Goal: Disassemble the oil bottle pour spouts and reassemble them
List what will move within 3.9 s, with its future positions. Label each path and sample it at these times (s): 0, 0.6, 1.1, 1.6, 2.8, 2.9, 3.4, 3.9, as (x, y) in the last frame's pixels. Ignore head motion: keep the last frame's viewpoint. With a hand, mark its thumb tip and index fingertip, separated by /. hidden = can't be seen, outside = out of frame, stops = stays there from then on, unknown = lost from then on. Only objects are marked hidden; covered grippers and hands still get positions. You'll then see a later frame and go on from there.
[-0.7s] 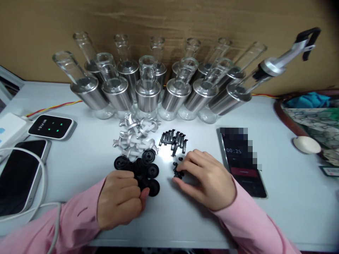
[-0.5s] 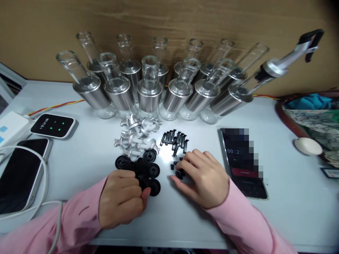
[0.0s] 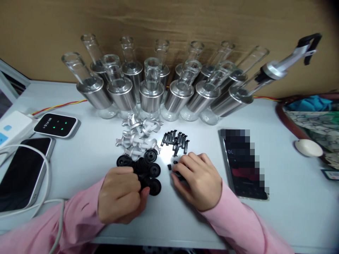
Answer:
silver pour spout body: hidden hidden (143, 158) (150, 169) (153, 173) (153, 174) (155, 176) (157, 178)
small black nozzle tip: hidden hidden hidden hidden (178, 172) (176, 171) (168, 166) (169, 169)
left hand: (144, 188)/(130, 210) (132, 146)/(136, 140) (133, 158)/(145, 157) (140, 169)/(146, 170) (141, 169)/(147, 171) (142, 169)/(148, 173) (144, 172)/(151, 174) (143, 172)/(151, 178)
right hand: (172, 170)/(174, 173) (175, 168)/(175, 166) (180, 168)/(176, 168) (172, 170)/(176, 165) (182, 173)/(178, 175) (180, 172)/(177, 172) (168, 168)/(168, 167) (171, 169)/(159, 164)

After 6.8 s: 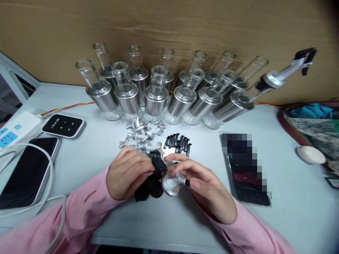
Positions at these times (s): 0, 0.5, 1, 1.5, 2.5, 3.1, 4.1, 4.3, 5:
silver pour spout body: (173, 183) (184, 159) (173, 163) (172, 168) (169, 172) (170, 174) (162, 190) (162, 195) (161, 202)
small black nozzle tip: (188, 182) (203, 162) (190, 164) (189, 167) (184, 171) (185, 174) (167, 202) (164, 207) (164, 222)
round black stopper: (159, 166) (157, 167) (158, 168) (160, 173) (157, 178) (158, 178) (164, 182) (162, 181) (161, 188)
left hand: (147, 168)/(153, 170) (143, 165)/(150, 167) (146, 167)/(153, 168) (152, 178)/(159, 165) (154, 184)/(167, 168) (151, 184)/(166, 164) (162, 196)/(161, 175) (163, 196)/(160, 171) (163, 205)/(159, 178)
right hand: (191, 178)/(175, 175) (203, 161)/(191, 156) (191, 163)/(181, 157) (189, 165)/(178, 162) (185, 170)/(172, 166) (184, 171)/(169, 167) (165, 193)/(164, 173) (165, 195)/(161, 172) (162, 207)/(160, 181)

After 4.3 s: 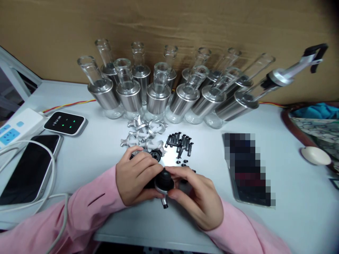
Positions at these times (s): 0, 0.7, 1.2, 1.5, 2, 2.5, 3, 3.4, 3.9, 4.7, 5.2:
silver pour spout body: (164, 193) (163, 200) (164, 208) (164, 208) (165, 207) (166, 208) (177, 198) (167, 188) (152, 175) (161, 172) (158, 173)
small black nozzle tip: (165, 206) (165, 220) (167, 230) (167, 229) (167, 230) (173, 231) (189, 191) (174, 179) (153, 160) (166, 159) (165, 166)
round black stopper: (164, 180) (163, 186) (165, 193) (165, 192) (166, 192) (164, 191) hidden hidden hidden (151, 181) hidden
black lever flip cap: (180, 152) (180, 152) (180, 152) (180, 152) (180, 152) (180, 152) (180, 152) (180, 152) (180, 152) (183, 153) (175, 188)
left hand: (165, 195)/(162, 170) (165, 204)/(160, 177) (165, 211)/(161, 184) (164, 212)/(161, 186) (164, 211)/(163, 186) (164, 215)/(156, 193) (164, 194)/(174, 190) (157, 191)/(165, 191) (149, 182)/(154, 178) (152, 180)/(161, 173) (144, 180)/(152, 183)
right hand: (167, 194)/(163, 171) (163, 205)/(162, 180) (164, 216)/(163, 187) (166, 214)/(165, 191) (166, 211)/(164, 193) (172, 213)/(166, 199) (178, 186)/(177, 205) (185, 172)/(179, 176) (191, 156)/(185, 152) (187, 154)/(184, 155) (183, 178)/(179, 189)

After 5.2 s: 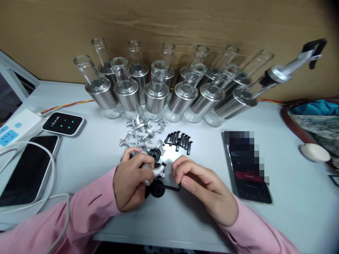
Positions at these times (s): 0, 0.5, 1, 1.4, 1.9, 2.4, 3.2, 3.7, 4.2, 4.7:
silver pour spout body: (157, 172) (158, 181) (159, 182) (160, 182) (161, 186) (161, 188) (159, 191) (154, 181) (166, 184) (156, 175)
small black nozzle tip: (164, 165) (163, 174) (164, 177) (164, 177) (167, 180) (168, 184) (169, 186) (169, 181) (174, 171) (158, 159)
round black stopper: hidden hidden hidden hidden hidden hidden hidden hidden (155, 189) (150, 183)
black lever flip cap: (172, 187) (167, 190) (167, 185) (167, 184) (166, 189) (165, 193) (163, 194) (169, 190) (175, 178) (163, 165)
left hand: (143, 179)/(151, 183) (158, 190)/(152, 189) (156, 187)/(152, 189) (159, 190)/(153, 189) (162, 204)/(156, 191) (163, 214)/(156, 191) (159, 199)/(156, 188) (154, 184)/(161, 173) (159, 193)/(163, 179) (157, 180)/(151, 177)
right hand: (181, 177)/(178, 188) (173, 181)/(171, 191) (167, 193)/(168, 178) (168, 187)/(168, 183) (169, 184)/(162, 178) (164, 194)/(164, 184) (166, 194)/(163, 185) (167, 196)/(166, 180) (178, 174)/(172, 170) (192, 158)/(189, 158)

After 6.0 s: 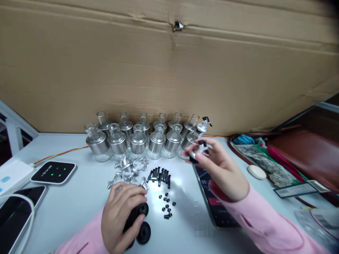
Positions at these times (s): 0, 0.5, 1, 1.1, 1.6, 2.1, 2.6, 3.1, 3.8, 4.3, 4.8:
silver pour spout body: (197, 152) (184, 122) (189, 133) (192, 136) (197, 138) (190, 142) (188, 145) (180, 126) stops
small black nozzle tip: (201, 143) (186, 114) (191, 125) (195, 128) (206, 128) (195, 134) (189, 137) (179, 119) stops
round black stopper: (193, 158) (189, 148) (186, 139) (189, 142) (194, 144) (187, 148) hidden hidden hidden hidden hidden
black lever flip cap: (205, 147) (190, 115) (194, 125) (198, 129) (209, 128) (197, 135) (191, 138) (182, 120) stops
glass bottle with steel sleeve: (173, 142) (173, 142) (179, 153) (180, 156) (181, 160) (181, 159) (181, 161) (175, 153) (173, 144) stops
right hand: (197, 152)/(196, 142) (183, 116)/(184, 113) (189, 129)/(188, 126) (194, 132)/(192, 129) (204, 134)/(198, 131) (193, 140)/(187, 129) (191, 142)/(184, 126) (184, 158)/(176, 147) (192, 153)/(194, 147) (179, 184)/(177, 188) (169, 189)/(169, 191)

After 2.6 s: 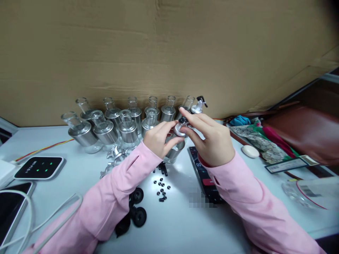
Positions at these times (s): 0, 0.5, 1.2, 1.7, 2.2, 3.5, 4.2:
silver pour spout body: (181, 129) (172, 109) stops
small black nozzle tip: (182, 121) (170, 101) stops
black lever flip cap: (184, 121) (174, 101) stops
glass bottle with steel sleeve: (174, 146) (168, 139) (166, 130) stops
silver pour spout body: hidden hidden hidden hidden (149, 172) (146, 186) (143, 187)
left hand: (182, 137)/(180, 125) (165, 131)/(171, 125) (152, 137)/(164, 129) (130, 169)/(142, 171) (142, 168)/(146, 170) (139, 189)/(145, 181) (146, 197)/(137, 190)
right hand: (183, 126)/(175, 108) (177, 143)/(168, 133) (186, 138)/(188, 131) (173, 169)/(171, 173) (163, 175)/(163, 177) (151, 186)/(145, 181) (162, 205)/(161, 198)

